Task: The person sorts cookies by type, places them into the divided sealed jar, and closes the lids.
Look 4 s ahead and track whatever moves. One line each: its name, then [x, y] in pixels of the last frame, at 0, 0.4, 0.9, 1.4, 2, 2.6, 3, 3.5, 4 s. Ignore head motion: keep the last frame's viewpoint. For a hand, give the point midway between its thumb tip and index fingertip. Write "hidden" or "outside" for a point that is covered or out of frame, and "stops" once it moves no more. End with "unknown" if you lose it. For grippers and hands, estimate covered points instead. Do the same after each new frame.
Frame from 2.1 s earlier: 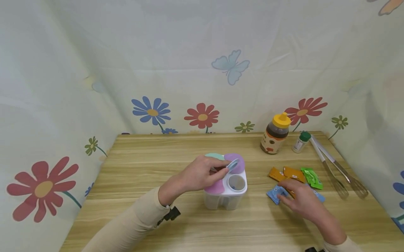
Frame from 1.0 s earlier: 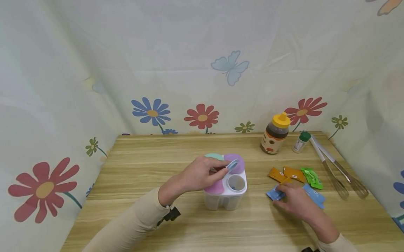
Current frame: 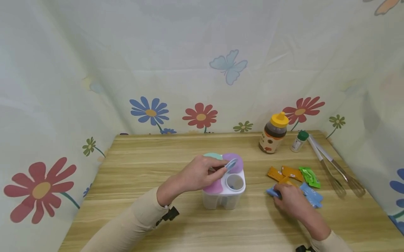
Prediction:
blue cookie packet: [273, 193] [273, 192] [273, 191] [271, 189] [270, 188] [269, 183] [268, 182] [266, 180] [265, 178]
right hand: [268, 193] [268, 192] [268, 191] [266, 189] [265, 187] [265, 183] [266, 179] stops

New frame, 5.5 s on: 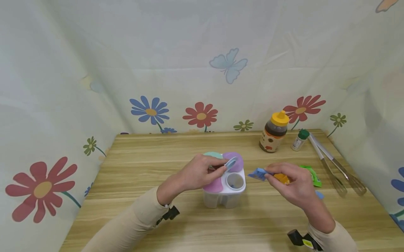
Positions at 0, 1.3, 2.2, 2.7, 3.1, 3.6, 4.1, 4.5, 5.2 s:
blue cookie packet: [258, 174] [236, 180] [235, 184] stops
right hand: [260, 173] [239, 179] [236, 183] [237, 184] [240, 181] [246, 178] [259, 175] [267, 174] [279, 176]

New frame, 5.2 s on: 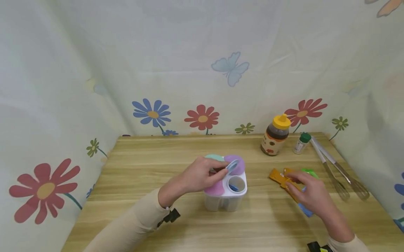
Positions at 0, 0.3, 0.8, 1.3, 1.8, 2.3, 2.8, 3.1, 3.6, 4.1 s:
blue cookie packet: [306, 209] [306, 209] [306, 209] [306, 209] [306, 209] [298, 211] [303, 214] [304, 215] [302, 216] [297, 210]
right hand: [280, 179] [284, 181] [289, 183] [292, 188] [295, 193] [298, 196] [298, 197] [301, 198] [297, 203] [297, 200]

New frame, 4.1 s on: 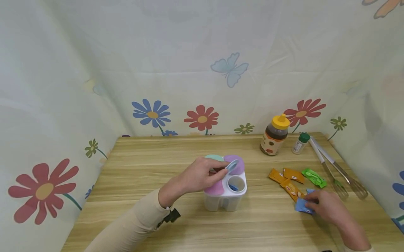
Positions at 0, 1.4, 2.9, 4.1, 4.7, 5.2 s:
blue cookie packet: [304, 206] [291, 192] [274, 180] [259, 173] [253, 174] [248, 175]
right hand: [297, 200] [285, 190] [273, 177] [259, 171] [254, 174] [249, 175]

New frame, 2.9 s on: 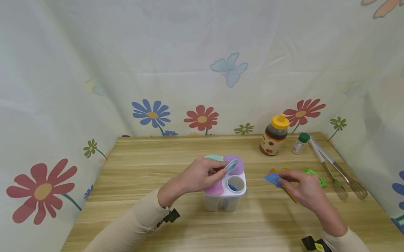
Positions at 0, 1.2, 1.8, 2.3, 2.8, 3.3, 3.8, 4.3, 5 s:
blue cookie packet: [274, 180] [259, 173] [253, 174] [247, 174] [238, 178] [233, 181] [233, 183] stops
right hand: [273, 177] [258, 171] [253, 174] [248, 174] [241, 179] [234, 182] [233, 184] [230, 191] [247, 173]

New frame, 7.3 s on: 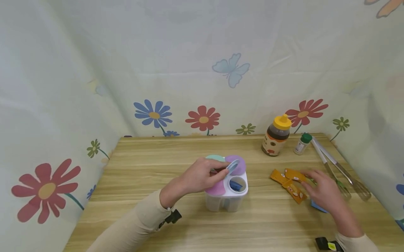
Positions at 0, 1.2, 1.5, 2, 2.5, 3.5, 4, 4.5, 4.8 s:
blue cookie packet: [318, 205] [314, 199] [314, 200] [315, 204] [316, 204] [310, 200] [305, 197] [299, 193] [293, 190]
right hand: [296, 176] [306, 192] [305, 193] [306, 196] [305, 195] [303, 191] [298, 187] [293, 182] [289, 180]

